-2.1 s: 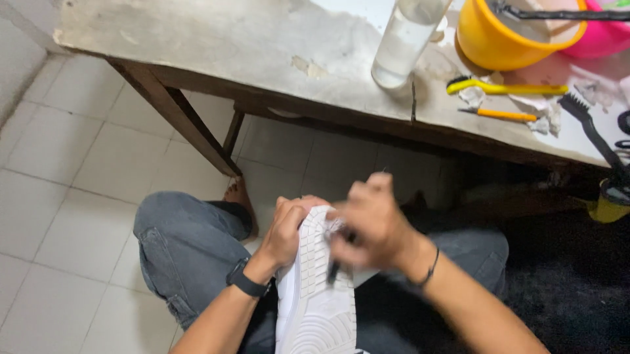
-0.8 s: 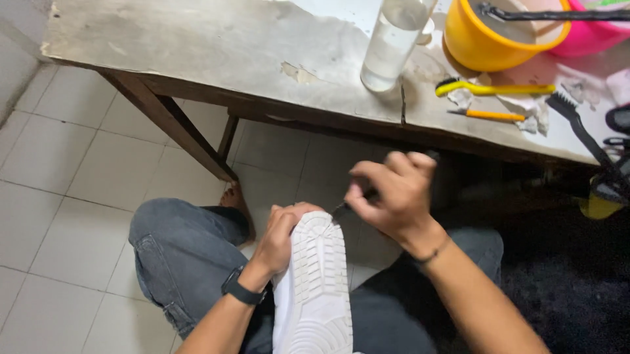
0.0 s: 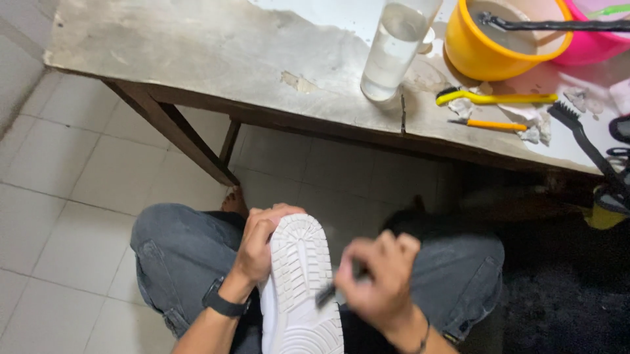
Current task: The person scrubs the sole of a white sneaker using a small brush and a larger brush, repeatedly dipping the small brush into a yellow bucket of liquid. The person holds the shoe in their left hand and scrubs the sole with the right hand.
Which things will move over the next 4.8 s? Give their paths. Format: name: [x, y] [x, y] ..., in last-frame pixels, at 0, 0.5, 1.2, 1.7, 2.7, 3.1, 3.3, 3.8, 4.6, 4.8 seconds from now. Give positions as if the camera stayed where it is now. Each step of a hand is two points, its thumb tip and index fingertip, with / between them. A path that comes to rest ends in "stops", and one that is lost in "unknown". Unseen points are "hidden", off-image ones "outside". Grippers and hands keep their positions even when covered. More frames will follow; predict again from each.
white sneaker: [301, 297] [314, 300] [312, 297] [312, 304] [306, 311] [305, 311] [307, 313] [304, 312] [302, 308] [301, 306]
small black brush: [356, 273] [365, 228] [382, 221] [378, 200] [365, 229] [335, 279] [358, 260] [364, 275] [342, 292] [348, 285]
left hand: [284, 226]/[309, 223] [304, 231]/[323, 227] [296, 228]/[325, 227] [296, 227]/[327, 228] [289, 222]/[320, 228] [288, 224]/[315, 224] [288, 224]/[318, 227] stops
right hand: [352, 255]/[352, 254] [353, 217]/[357, 215] [363, 212]/[366, 205] [360, 192]/[363, 186] [343, 225]/[340, 216] [333, 258]/[332, 254] [338, 252]/[342, 243] [347, 258]/[348, 251] [331, 270]/[333, 268] [329, 266]/[336, 262]

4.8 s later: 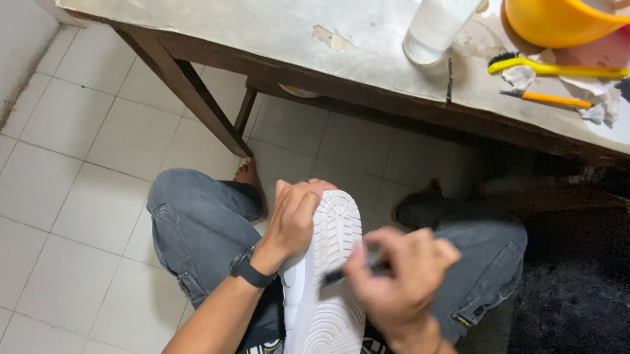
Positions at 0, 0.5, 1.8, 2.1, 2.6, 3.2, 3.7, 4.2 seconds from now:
white sneaker: [323, 280] [324, 280] [339, 280] [341, 279] [339, 278] [338, 279] [338, 273] [332, 270]
small black brush: [376, 265] [400, 238] [375, 222] [377, 213] [386, 215] [380, 223] [387, 209] [391, 227]
left hand: [314, 194]/[340, 204] [312, 196]/[343, 205] [327, 193]/[360, 216] [328, 193]/[362, 214] [325, 192]/[353, 212] [304, 196]/[363, 211] [303, 204]/[360, 208] [286, 205]/[348, 207]
right hand: [356, 244]/[365, 240] [382, 221]/[389, 217] [367, 198]/[368, 193] [367, 189]/[366, 184] [372, 194]/[373, 193] [372, 196]/[377, 193] [363, 186]/[378, 177] [369, 195]/[379, 188]

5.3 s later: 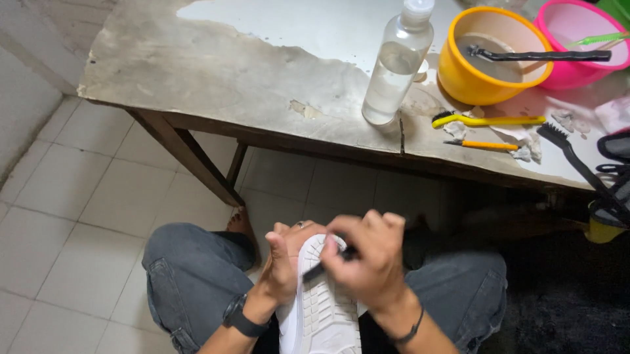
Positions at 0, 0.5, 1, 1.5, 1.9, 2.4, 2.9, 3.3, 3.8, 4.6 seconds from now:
white sneaker: [319, 307] [324, 311] [325, 310] [324, 310] [325, 309] [328, 311] [333, 293] [327, 312] [319, 314] [319, 307]
small black brush: [346, 255] [359, 249] [386, 219] [374, 242] [391, 246] [382, 244] [466, 154] stops
orange craft knife: [484, 145] [484, 145] [484, 145] [484, 145] [484, 145] [484, 145] [484, 145] [484, 145] [425, 209] [434, 208]
left hand: [275, 245]/[339, 249] [285, 240]/[341, 261] [284, 242]/[340, 257] [284, 244]/[342, 254] [283, 241]/[341, 254] [290, 236]/[345, 255] [286, 238]/[343, 260] stops
right hand: [339, 231]/[337, 223] [337, 232]/[336, 222] [362, 208]/[360, 198] [359, 228]/[356, 224] [372, 230]/[373, 226] [371, 222]/[371, 220] [462, 159]/[457, 151] [483, 151]/[486, 139] [440, 222]/[432, 212] [436, 209]/[442, 207]

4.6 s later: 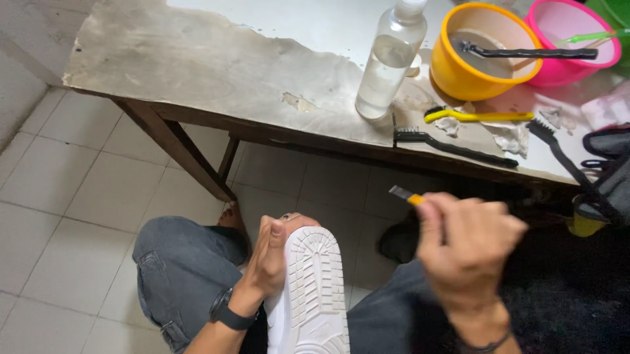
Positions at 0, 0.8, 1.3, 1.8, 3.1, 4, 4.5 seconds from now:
white sneaker: [310, 300] [302, 312] [302, 312] [301, 315] [299, 308] stops
small black brush: [455, 148] [386, 236] [365, 286] [388, 245] [353, 302] [369, 296] [367, 292]
orange craft knife: [423, 202] [482, 147] stops
left hand: [276, 229]/[324, 241] [256, 228]/[317, 241] [254, 231]/[314, 244] [264, 228]/[313, 245] [262, 228]/[303, 237] [256, 232]/[302, 239] [259, 233]/[300, 240]
right hand: [426, 203]/[432, 202] [407, 255]/[381, 232] [340, 271]/[363, 281] [366, 235]/[379, 256] [340, 279]/[349, 294] [349, 276]/[361, 273] [350, 275]/[359, 274]

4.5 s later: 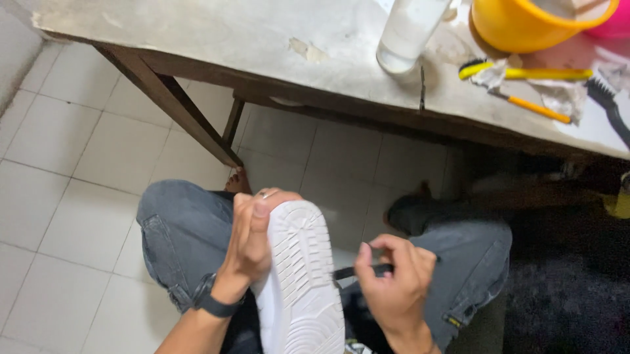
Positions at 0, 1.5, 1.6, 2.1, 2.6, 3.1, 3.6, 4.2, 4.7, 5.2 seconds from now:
white sneaker: [300, 285] [301, 285] [302, 286] [305, 289] [307, 291] [311, 282] [321, 285] [324, 283] [325, 283] [311, 288]
small black brush: [380, 268] [392, 246] [354, 272] [384, 229] [379, 228] [359, 256] [395, 198] [379, 212] [398, 203] [337, 272]
left hand: [260, 204]/[308, 211] [278, 197]/[306, 214] [285, 194]/[313, 210] [286, 190]/[317, 211] [286, 191]/[317, 220] [281, 190]/[323, 211] [280, 192]/[344, 215] [288, 205]/[343, 219] [288, 205]/[344, 222] [288, 197]/[340, 222]
right hand: [361, 249]/[371, 248] [364, 229]/[373, 218] [337, 245]/[343, 240] [354, 220]/[364, 211] [361, 218]/[367, 211] [349, 232]/[352, 226] [365, 183]/[377, 176] [357, 188]/[367, 183] [367, 186]/[377, 177] [325, 246]/[322, 246]

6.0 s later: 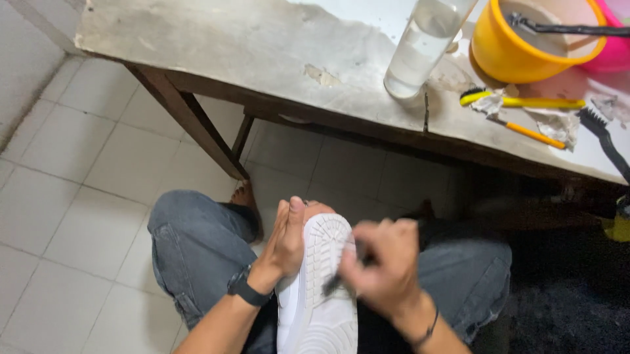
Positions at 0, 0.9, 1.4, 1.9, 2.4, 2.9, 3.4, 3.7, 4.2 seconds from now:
white sneaker: [317, 293] [320, 278] [324, 255] [332, 284] [329, 297] [325, 301] [298, 295] [324, 300] [314, 284]
small black brush: [362, 261] [441, 225] [518, 145] stops
gray cleaning cloth: outside outside outside [455, 206] [356, 215] [338, 214] [344, 246] [337, 236] [330, 314]
left hand: [297, 204]/[340, 228] [272, 204]/[332, 223] [277, 206]/[335, 227] [282, 215]/[339, 223] [292, 228]/[317, 250] [291, 219]/[316, 230] [277, 213]/[331, 231] [307, 232]/[324, 240] [278, 224]/[343, 227]
right hand: [345, 252]/[350, 249] [423, 208]/[434, 198] [590, 143]/[585, 137] unknown

